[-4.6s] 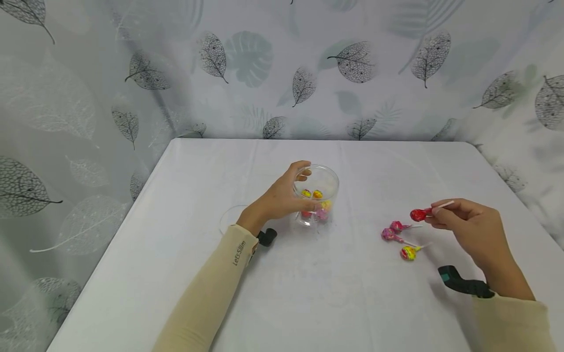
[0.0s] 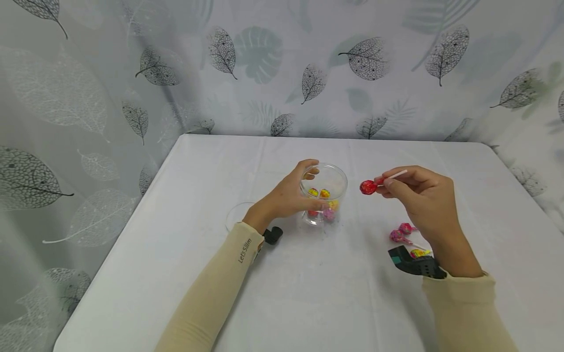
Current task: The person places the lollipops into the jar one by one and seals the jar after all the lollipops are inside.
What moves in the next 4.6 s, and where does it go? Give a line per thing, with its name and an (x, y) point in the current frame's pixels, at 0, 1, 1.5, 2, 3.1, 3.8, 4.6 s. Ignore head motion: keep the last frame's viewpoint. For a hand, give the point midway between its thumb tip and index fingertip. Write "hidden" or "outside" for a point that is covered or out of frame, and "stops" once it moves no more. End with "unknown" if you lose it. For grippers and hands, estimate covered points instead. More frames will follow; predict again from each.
red lollipop: (371, 187) (354, 184) (339, 185) (330, 187) hidden hidden hidden
right hand: (388, 177) (370, 175) (354, 178) (343, 179) (344, 184) (425, 218) (438, 256)

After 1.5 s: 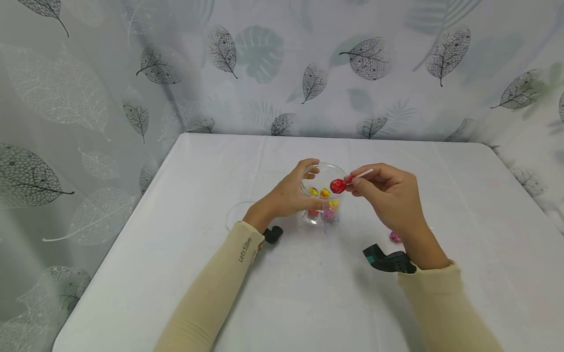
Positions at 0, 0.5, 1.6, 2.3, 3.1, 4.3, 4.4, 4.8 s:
yellow lollipop: (420, 253) (420, 253) (420, 253) (420, 253) (420, 253) (423, 242) (422, 240) (422, 233)
right hand: (355, 177) (344, 179) (344, 183) (425, 218) (438, 256) (439, 236) (439, 234) (438, 228)

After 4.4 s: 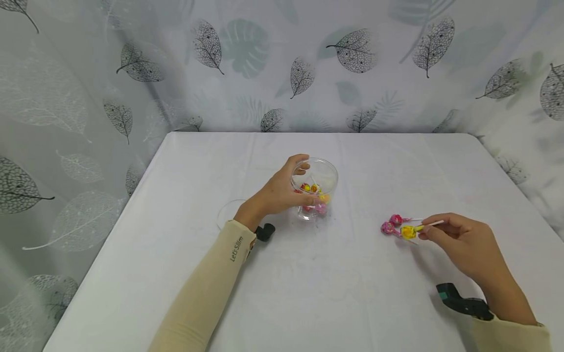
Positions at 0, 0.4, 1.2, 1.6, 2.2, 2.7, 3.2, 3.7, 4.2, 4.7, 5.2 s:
yellow lollipop: (411, 232) (410, 225) (409, 220) (406, 217) (404, 213) (402, 210) (399, 207) (396, 203) (395, 201) (392, 200) (390, 198)
right hand: (427, 225) (426, 219) (424, 214) (422, 211) (421, 208) (420, 205) (419, 201) (417, 198) (415, 197) (413, 195) (409, 194)

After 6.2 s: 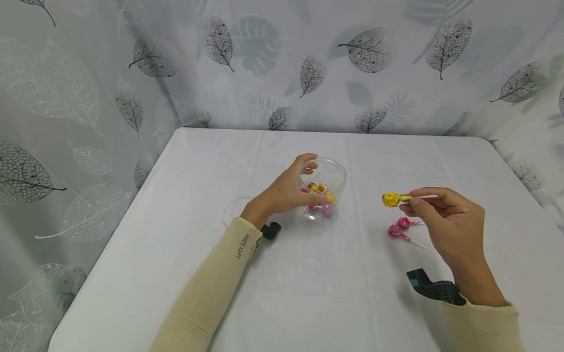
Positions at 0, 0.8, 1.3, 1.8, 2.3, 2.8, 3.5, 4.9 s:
yellow lollipop: (394, 199) (383, 194) (369, 186) (345, 179) (326, 189) stops
right hand: (415, 195) (404, 190) (390, 182) (362, 173) (346, 177) (394, 189) (411, 238) (405, 232)

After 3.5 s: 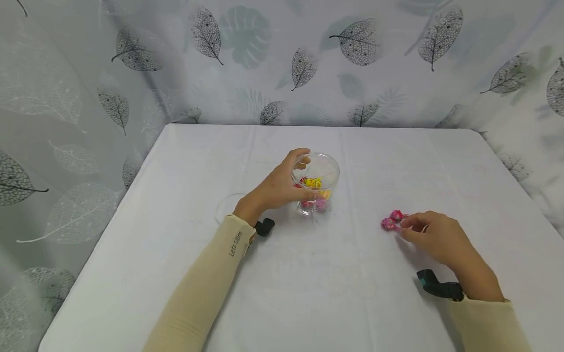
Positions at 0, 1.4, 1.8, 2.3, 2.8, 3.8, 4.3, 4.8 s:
pink lollipop: (389, 224) (387, 227) (386, 222) (382, 217) (378, 215) (371, 209) (368, 206) (365, 203)
right hand: (404, 231) (398, 226) (398, 220) (395, 215) (392, 212) (387, 206) (383, 203) (380, 201)

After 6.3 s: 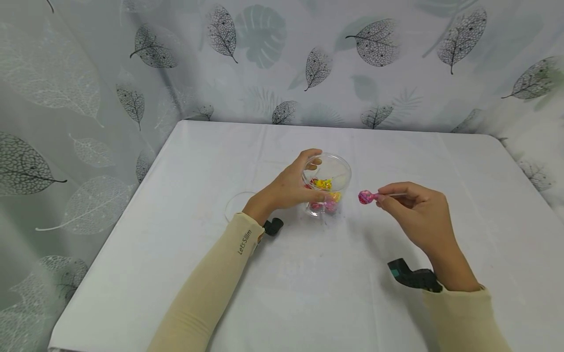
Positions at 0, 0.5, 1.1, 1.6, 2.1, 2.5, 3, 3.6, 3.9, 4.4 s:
pink lollipop: (368, 197) (360, 190) (351, 179) (340, 173) (336, 174) (336, 174) (337, 183) (332, 196) stops
right hand: (381, 194) (374, 187) (365, 175) (355, 169) (350, 170) (349, 171) (348, 173) (392, 163) (408, 179) (416, 209)

